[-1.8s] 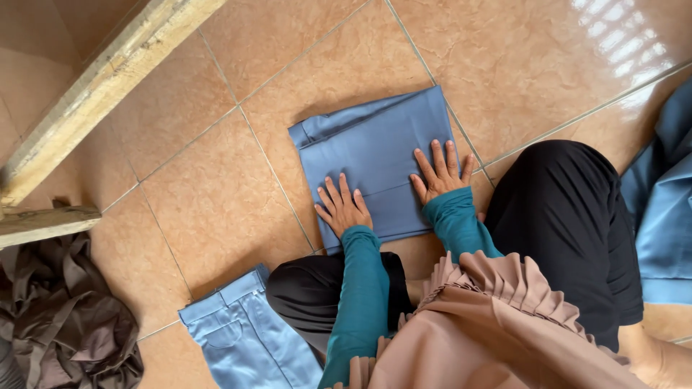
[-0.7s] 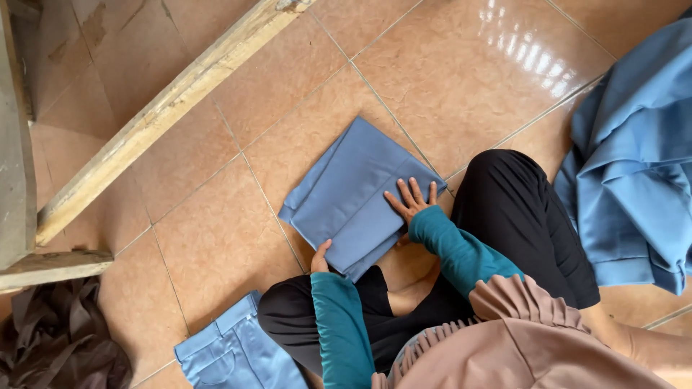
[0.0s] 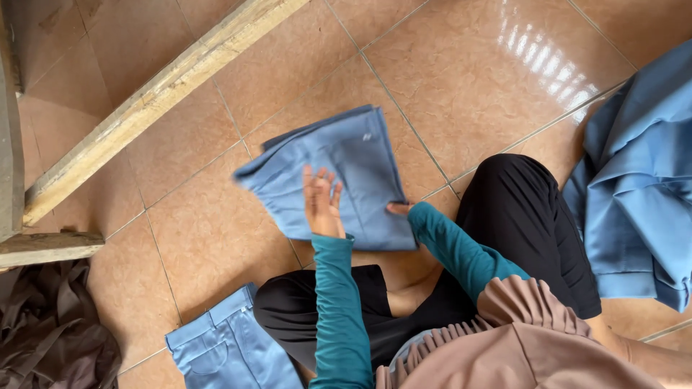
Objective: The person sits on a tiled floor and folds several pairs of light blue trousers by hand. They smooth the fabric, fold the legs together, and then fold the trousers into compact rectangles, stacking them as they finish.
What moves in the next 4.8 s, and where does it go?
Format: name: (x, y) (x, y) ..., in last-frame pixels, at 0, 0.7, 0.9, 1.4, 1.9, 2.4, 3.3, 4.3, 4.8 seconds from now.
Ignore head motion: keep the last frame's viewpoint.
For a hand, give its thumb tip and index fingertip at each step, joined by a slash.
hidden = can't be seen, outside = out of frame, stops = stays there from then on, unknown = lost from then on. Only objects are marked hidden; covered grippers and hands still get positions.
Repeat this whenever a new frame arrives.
folded light blue trousers: (337, 178) (348, 176) (351, 175) (347, 173) (347, 173) (347, 173) (347, 173) (299, 182) (199, 348)
left hand: (323, 182)/(306, 168) (319, 234)/(300, 248) (323, 232)/(293, 237) (356, 205)/(345, 188) (387, 194)/(373, 173) (304, 201)/(282, 204) (309, 202)/(293, 197) (266, 194)/(258, 195) (174, 364)/(164, 368)
right hand: (389, 212)/(391, 196) (405, 198)/(413, 175) (419, 190)/(423, 165) (375, 199)/(371, 179) (377, 198)/(374, 178) (379, 195)/(380, 172) (383, 143)/(378, 124) (322, 160)/(337, 149) (209, 336)/(224, 302)

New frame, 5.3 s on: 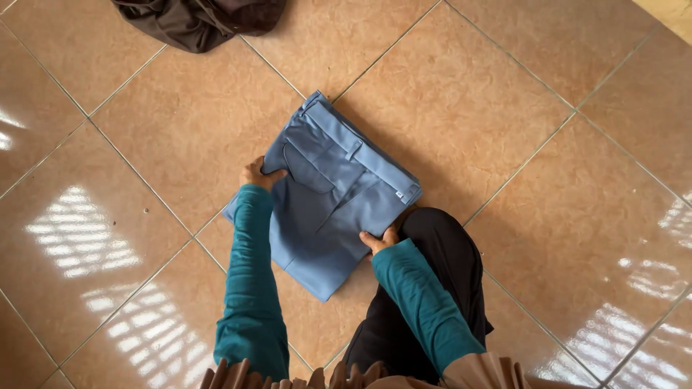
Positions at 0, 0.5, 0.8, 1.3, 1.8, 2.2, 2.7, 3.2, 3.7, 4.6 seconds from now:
left hand: (286, 171)/(266, 157) (344, 182)/(327, 154) (383, 188)/(370, 166) (391, 187)/(377, 165) (444, 195)/(437, 169) (494, 217)/(496, 188) (597, 314)/(605, 285) outside outside outside
right hand: (358, 232)/(388, 219) (398, 185)/(416, 156) (393, 187)/(396, 161) (400, 185)/(407, 160) (452, 200)/(466, 175) (504, 223)/(524, 203) (583, 313)/(614, 312) outside outside outside

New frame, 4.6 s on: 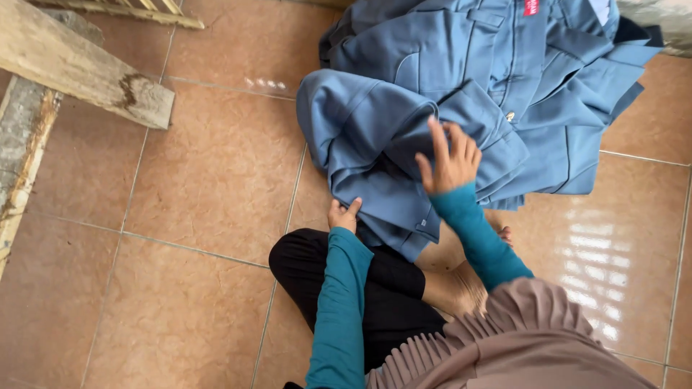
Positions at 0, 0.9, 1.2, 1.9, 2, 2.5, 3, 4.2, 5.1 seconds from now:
long light blue trousers: (362, 135) (347, 134) (349, 134) (315, 158) (311, 165) (249, 238) (228, 327) outside outside
left hand: (360, 198)/(345, 192) (310, 225)/(328, 219) (314, 202)/(327, 200) (248, 286)/(244, 293) (238, 290)/(234, 297) outside outside outside (175, 339)/(169, 333)
right hand: (419, 155)/(431, 121) (366, 189)/(375, 172) (363, 194)/(371, 175) (322, 189)/(333, 192) (328, 190)/(339, 192) (260, 223)/(288, 205) (250, 323)/(275, 324) (256, 312)/(255, 307) (253, 213)/(264, 199)

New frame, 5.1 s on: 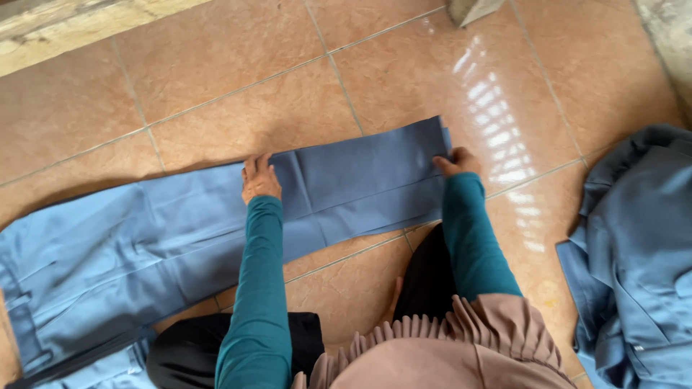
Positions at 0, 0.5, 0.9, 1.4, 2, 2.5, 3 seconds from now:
long light blue trousers: (227, 225) (242, 223) (231, 229) stops
left hand: (270, 166)/(269, 157) (273, 157)/(270, 156) (286, 166)/(273, 150) (302, 183)/(290, 166) (279, 173)/(263, 154) (296, 171)/(284, 150) (339, 224)/(314, 205)
right hand: (435, 158)/(449, 156) (449, 167)/(462, 164) (443, 166)/(464, 164) (419, 148)/(436, 120) (418, 141)/(434, 123) (404, 152)/(417, 132) (451, 161)/(486, 140)

